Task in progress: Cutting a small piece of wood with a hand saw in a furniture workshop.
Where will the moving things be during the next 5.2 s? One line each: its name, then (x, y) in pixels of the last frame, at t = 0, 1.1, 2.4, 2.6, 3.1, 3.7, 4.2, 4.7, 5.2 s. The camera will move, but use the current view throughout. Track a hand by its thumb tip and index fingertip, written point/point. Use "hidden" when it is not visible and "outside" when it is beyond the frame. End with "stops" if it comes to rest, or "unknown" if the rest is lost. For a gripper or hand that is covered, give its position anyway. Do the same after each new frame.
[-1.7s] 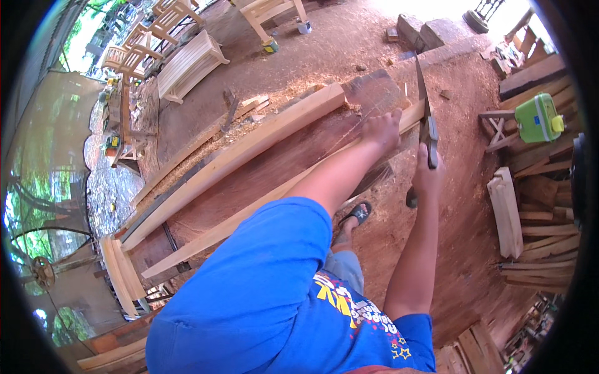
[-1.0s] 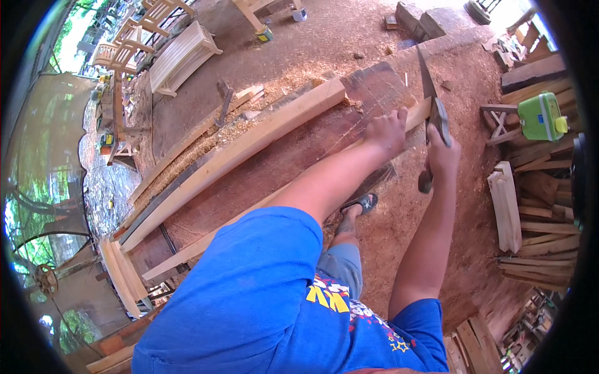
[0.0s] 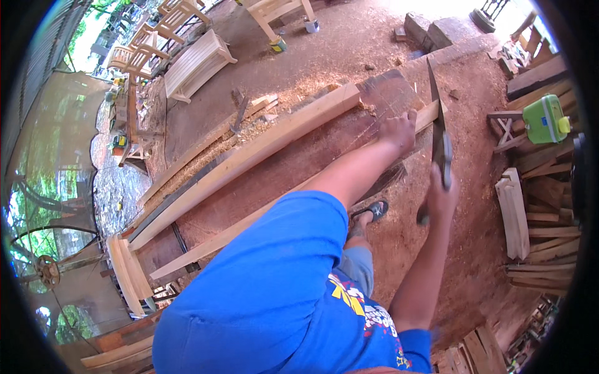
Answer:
hand saw with dark wooden handle: (441, 129) (429, 206) (455, 122) (445, 120) (451, 153) (435, 209) (443, 156) (445, 115) (436, 219)
long pale curved wooden plank: (271, 206) (340, 175) (354, 162) (340, 154) (342, 166) (344, 176) (343, 171) stops
left hand: (412, 136)/(409, 116) (406, 135)/(402, 110) (401, 130)/(400, 104) (397, 123)/(397, 99) (396, 132)/(395, 103) (405, 137)/(401, 112) stops
right hand: (434, 172)/(434, 177) (398, 262)/(416, 248) (428, 133)/(432, 133) (420, 145)/(427, 143) (420, 178)/(431, 171) (402, 265)/(424, 250) (418, 188)/(432, 178) (427, 142)/(429, 142) (401, 270)/(424, 255)

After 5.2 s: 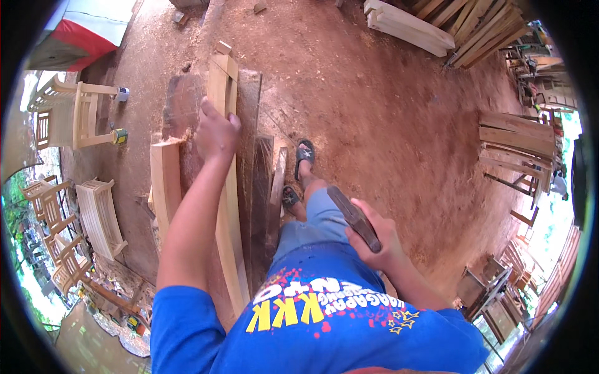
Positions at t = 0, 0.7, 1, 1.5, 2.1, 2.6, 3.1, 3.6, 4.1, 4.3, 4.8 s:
hand saw with dark wooden handle: (314, 170) (301, 161) (219, 66) (218, 68) (218, 68) (218, 68) (218, 68) (221, 66) (265, 105) (312, 169) (227, 66)
long pale curved wooden plank: (228, 196) (228, 197) (231, 200) (228, 153) (207, 181) (210, 172) (219, 162) (222, 156) (234, 168) (229, 178) (229, 200)
left hand: (229, 114)/(202, 100) (229, 116)/(205, 104) (232, 110)/(206, 97) (241, 114)/(216, 98) (241, 132)/(220, 111) (243, 136)/(222, 114) (238, 125)/(214, 106) (235, 111)/(208, 98) (228, 104)/(207, 95) (223, 106)/(202, 99) (229, 110)/(204, 96)
right hand: (346, 224)/(350, 190) (340, 222)/(343, 189) (238, 95)/(243, 88) (354, 169)/(354, 169) (298, 113)/(301, 114) (298, 103)/(302, 106) (287, 90)/(286, 93) (239, 98)/(250, 82) (294, 155)/(301, 140) (348, 226)/(348, 198) (252, 113)/(249, 92)

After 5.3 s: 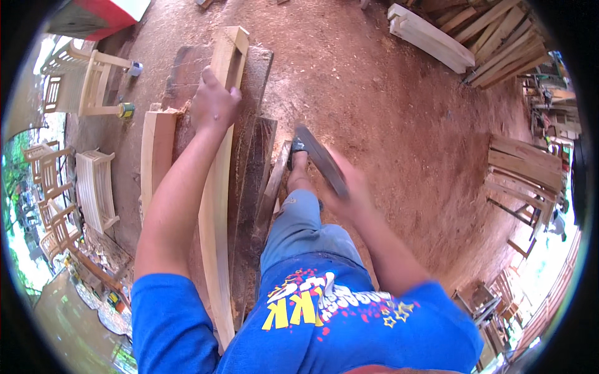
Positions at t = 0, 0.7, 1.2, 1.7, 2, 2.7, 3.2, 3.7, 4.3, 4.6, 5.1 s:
hand saw with dark wooden handle: (292, 120) (259, 47) (284, 64) (275, 60) (298, 106) (275, 80) (273, 60) (299, 89) (329, 148) (337, 149) (343, 161)
long pale curved wooden plank: (216, 182) (233, 173) (241, 160) (233, 173) (223, 179) (223, 179) (233, 172) (222, 148) (203, 167) (233, 171) (236, 181)
left hand: (231, 87)/(207, 70) (250, 83)/(228, 65) (252, 72)/(235, 53) (255, 79)/(236, 63) (247, 73)/(226, 57) (244, 75)/(225, 59) (254, 77)/(231, 56) (242, 73)/(222, 50) (224, 79)/(212, 62) (261, 71)/(237, 54) (255, 75)/(235, 58)
right hand: (322, 175)/(320, 143) (281, 96)/(281, 79) (308, 130)/(312, 103) (299, 117)/(299, 93) (322, 171)/(324, 136) (302, 140)/(303, 111) (297, 118)/(295, 88) (298, 142)/(309, 122) (343, 204)/(349, 172) (349, 213)/(362, 182) (362, 236)/(376, 203)

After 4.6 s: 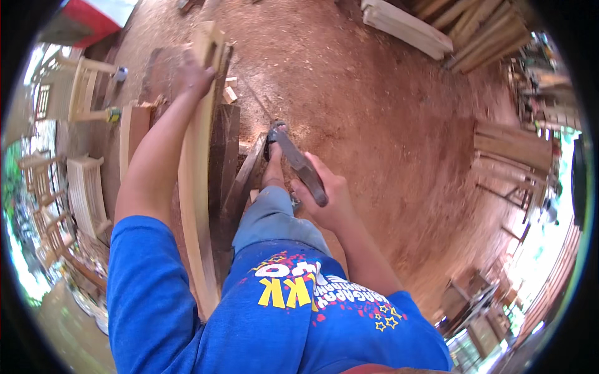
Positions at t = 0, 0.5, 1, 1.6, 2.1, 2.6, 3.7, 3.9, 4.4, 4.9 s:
hand saw with dark wooden handle: (270, 123) (277, 132) (208, 43) (242, 74) (276, 138) (207, 41) (275, 141) (270, 123) (261, 105) (208, 45)
long pale curved wooden plank: (194, 164) (195, 172) (193, 169) (194, 171) (172, 142) (178, 151) (175, 151) (192, 163) (191, 176) (196, 173)
left hand: (211, 68)/(188, 55) (202, 71)/(184, 59) (207, 73)/(185, 57) (213, 73)/(194, 61) (181, 76)/(169, 62) (193, 74)/(180, 59) (184, 70)/(168, 55) (203, 77)/(178, 58) (203, 69)/(184, 60) (206, 74)/(185, 62)
right hand: (292, 185)/(304, 154) (309, 208)/(321, 173) (219, 74)/(227, 63) (253, 109)/(256, 84) (298, 210)/(300, 172) (213, 88)/(223, 74) (301, 214)/(302, 174) (289, 167)/(287, 133) (289, 162)/(289, 125) (225, 76)/(225, 61)

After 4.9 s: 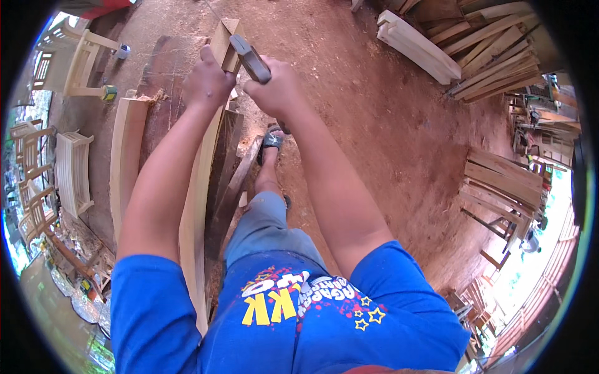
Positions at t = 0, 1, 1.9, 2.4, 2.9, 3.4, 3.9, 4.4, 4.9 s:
hand saw with dark wooden handle: (237, 43) (229, 40) (240, 30) (237, 41) (239, 39) (255, 89) (278, 152) (235, 52) (279, 95)
long pale curved wooden plank: (197, 173) (200, 166) (196, 189) (186, 171) (201, 139) (188, 159) (180, 161) (186, 153) (186, 155)
left hand: (226, 71)/(206, 53) (220, 85)/(200, 60) (184, 274)/(174, 258) (205, 101)/(192, 64) (225, 56)/(220, 20) (220, 62)/(215, 23) (212, 59)/(207, 22) (214, 55)/(210, 17) (213, 61)/(213, 22)
right hand: (248, 81)/(250, 64) (245, 86)/(245, 58) (255, 75)/(257, 65) (249, 91)/(256, 61) (242, 77)/(259, 61) (266, 137)/(274, 112) (293, 225)/(306, 191) (247, 104)/(255, 81) (300, 155)/(304, 123)

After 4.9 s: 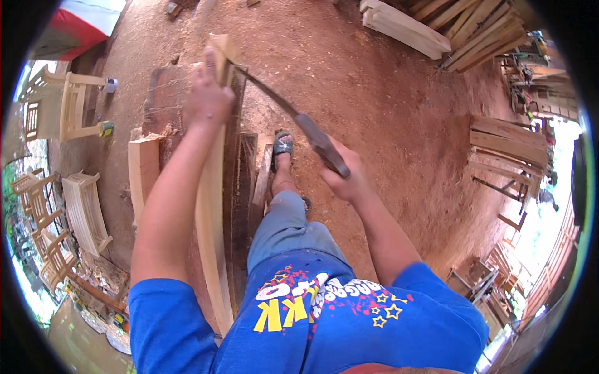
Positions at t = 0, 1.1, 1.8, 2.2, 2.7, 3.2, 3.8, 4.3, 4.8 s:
hand saw with dark wooden handle: (292, 113) (310, 157) (313, 170) (250, 84) (244, 68) (316, 171) (285, 139) (232, 65) (320, 164)
long pale curved wooden plank: (211, 187) (216, 199) (213, 196) (215, 191) (220, 189) (215, 192) (210, 195) (217, 194) (215, 197)
left hand: (216, 89)/(206, 50) (225, 94)/(213, 56) (223, 93)/(210, 57) (226, 90)/(212, 54) (229, 93)/(216, 54) (222, 91)/(210, 55) (219, 92)/(204, 55) (225, 93)/(210, 54) (227, 95)/(212, 57)
right hand: (324, 168)/(321, 136) (335, 216)/(340, 184) (340, 230)/(344, 200) (270, 127)/(271, 106) (264, 114)/(266, 96) (347, 231)/(350, 199) (318, 194)/(318, 159) (254, 108)/(253, 86) (350, 228)/(349, 193)

